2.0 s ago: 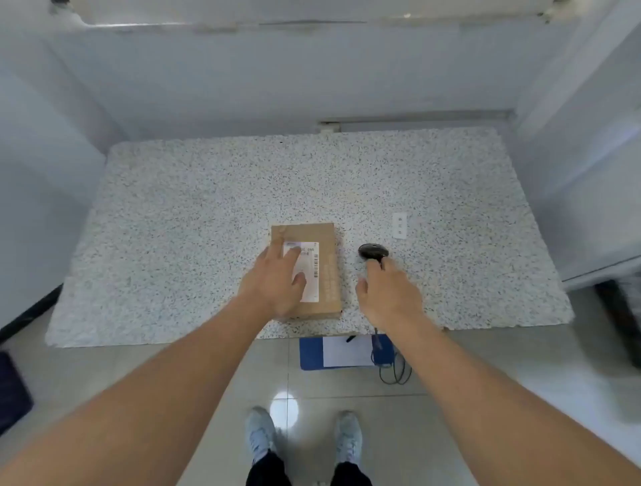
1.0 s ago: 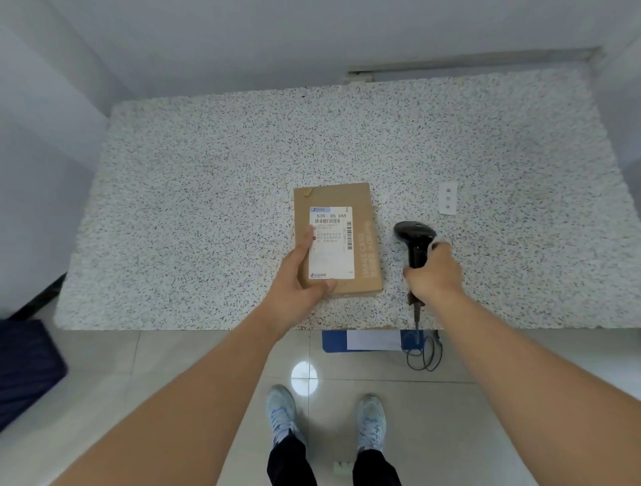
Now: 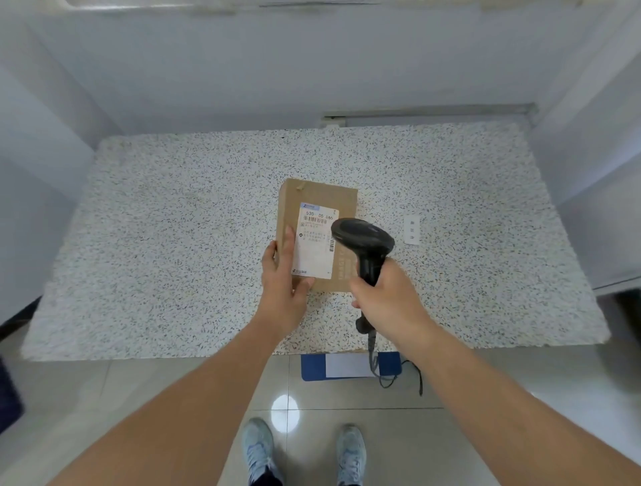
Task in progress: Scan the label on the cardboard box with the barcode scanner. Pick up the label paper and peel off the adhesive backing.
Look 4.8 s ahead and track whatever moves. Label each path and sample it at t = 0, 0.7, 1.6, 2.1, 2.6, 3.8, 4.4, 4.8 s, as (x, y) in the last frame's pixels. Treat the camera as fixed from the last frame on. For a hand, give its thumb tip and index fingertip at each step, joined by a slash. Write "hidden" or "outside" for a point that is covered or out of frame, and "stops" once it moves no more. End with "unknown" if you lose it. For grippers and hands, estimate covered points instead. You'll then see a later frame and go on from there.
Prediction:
brown cardboard box: (317, 235) (318, 256) (317, 257) (315, 265) stops
black barcode scanner: (368, 261) (380, 271) (380, 277) stops
small white label sticker: (412, 229) (412, 229) (412, 229) (412, 229) (411, 222) (451, 173) (485, 110) (565, 39)
left hand: (304, 280)/(286, 227) (308, 291)/(284, 242) (311, 282)/(287, 243) (380, 223)/(380, 211) (398, 216)/(400, 212) (424, 181)/(425, 178) (452, 124)/(441, 124) (502, 102)/(496, 63)
right hand: (353, 275)/(359, 282) (368, 283)/(376, 285) (366, 279)/(380, 289) (425, 241)/(423, 240) (403, 224)/(421, 217) (452, 169)/(474, 158) (499, 109)/(523, 73) (607, 17)/outside

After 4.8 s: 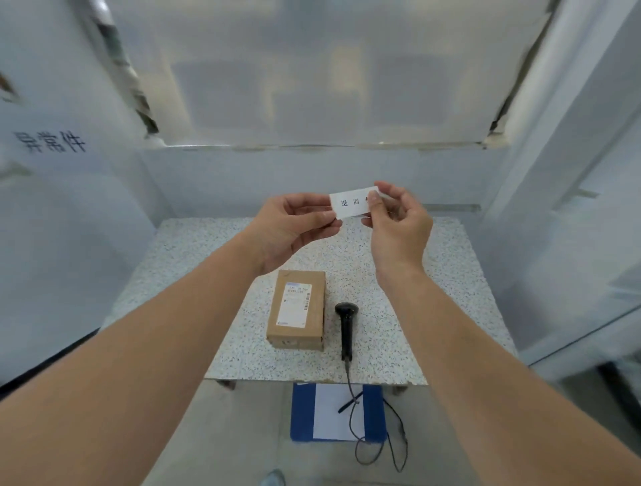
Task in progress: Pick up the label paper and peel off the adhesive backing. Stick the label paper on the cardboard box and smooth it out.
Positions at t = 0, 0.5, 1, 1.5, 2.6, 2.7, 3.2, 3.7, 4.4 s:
small white label sticker: (356, 202) (322, 188) (310, 199) (322, 213) (341, 231) (326, 235) (324, 255) (297, 270) (301, 266)
left hand: (332, 221)/(334, 209) (294, 209)/(301, 208) (283, 224)/(291, 224) (296, 237)/(302, 236) (326, 250)/(330, 250) (324, 247)/(329, 249) (316, 258)/(317, 257) (272, 273)/(274, 281) (249, 276)/(244, 282)
right hand: (374, 195)/(375, 187) (344, 177)/(344, 166) (333, 187)/(334, 175) (344, 202)/(346, 190) (358, 222)/(370, 202) (349, 228)/(365, 202) (329, 249)/(328, 252) (309, 257)/(307, 264) (312, 262)/(306, 266)

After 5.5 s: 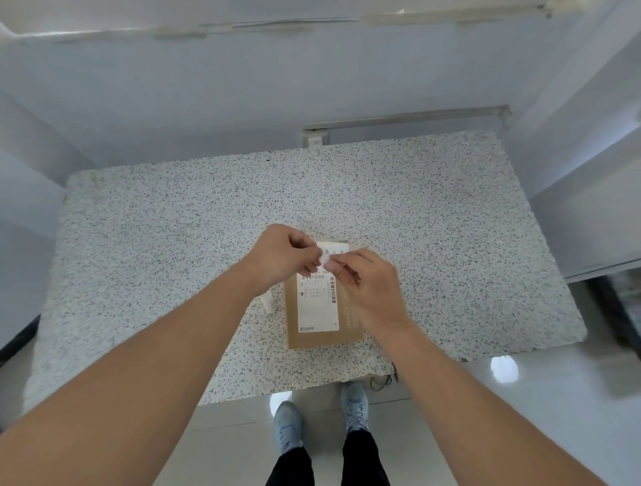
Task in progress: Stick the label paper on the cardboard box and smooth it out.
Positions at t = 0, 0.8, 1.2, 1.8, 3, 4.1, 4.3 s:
left hand: (316, 255)/(319, 259) (312, 245)/(310, 258) (308, 245)/(302, 255) (305, 246)/(301, 251) (312, 237)/(278, 240) (300, 281)/(287, 252) (302, 304)/(299, 266)
right hand: (330, 264)/(333, 259) (350, 242)/(352, 247) (341, 239)/(344, 244) (339, 246)/(340, 250) (327, 239)/(344, 241) (339, 267)/(347, 241) (337, 289)/(343, 264)

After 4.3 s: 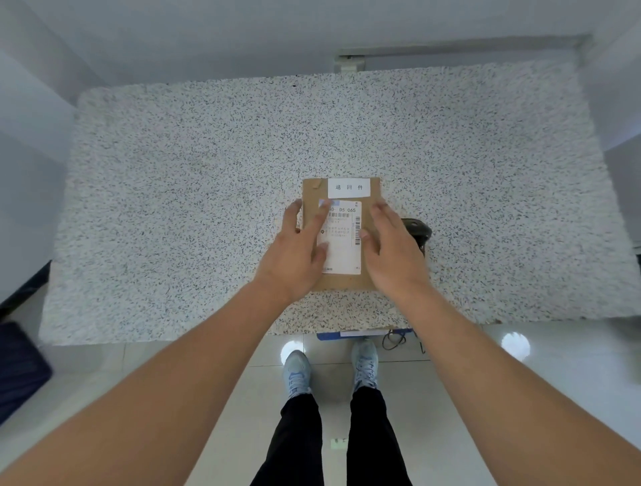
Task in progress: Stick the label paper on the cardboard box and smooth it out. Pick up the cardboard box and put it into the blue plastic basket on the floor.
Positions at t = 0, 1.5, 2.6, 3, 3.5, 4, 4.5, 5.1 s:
brown cardboard box: (342, 233) (361, 71) hidden hidden hidden hidden hidden hidden
small white label sticker: (349, 187) outside hidden hidden hidden hidden hidden hidden
left hand: (324, 242)/(323, 198) (329, 159)/(328, 40) unknown
right hand: (365, 229)/(373, 202) (355, 177)/(406, 81) unknown

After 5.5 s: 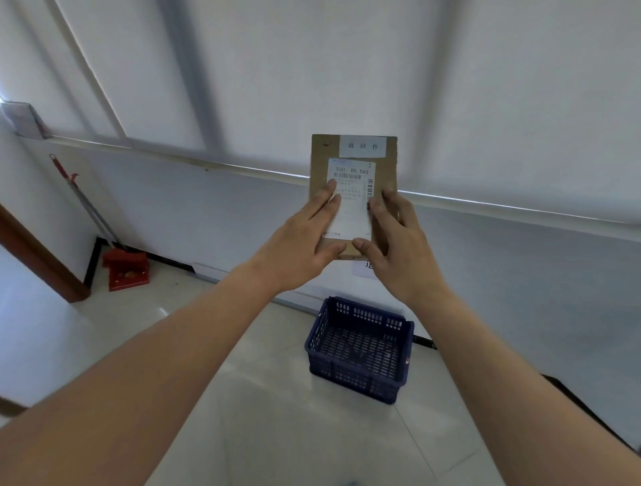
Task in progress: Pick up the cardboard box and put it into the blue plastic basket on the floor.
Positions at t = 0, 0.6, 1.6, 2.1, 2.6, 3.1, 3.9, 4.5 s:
brown cardboard box: (353, 196) (329, 187) (327, 228) (336, 265) (338, 296) (339, 320) (341, 335) (339, 335)
small white label sticker: (363, 146) (336, 155) (336, 208) (344, 248) (345, 282) (346, 307) (347, 324) (346, 323)
left hand: (343, 242)/(335, 193) (321, 216)/(317, 186) (315, 246)/(320, 226) (326, 281)/(329, 264) (327, 309)/(332, 294) (331, 330)/(334, 317) (334, 346)/(336, 331) (331, 346)/(336, 331)
right hand: (359, 241)/(374, 195) (330, 216)/(343, 191) (323, 245)/(337, 233) (336, 283)/(345, 270) (336, 313)/(345, 301) (336, 335)/(346, 323) (338, 350)/(346, 339) (339, 352)/(344, 341)

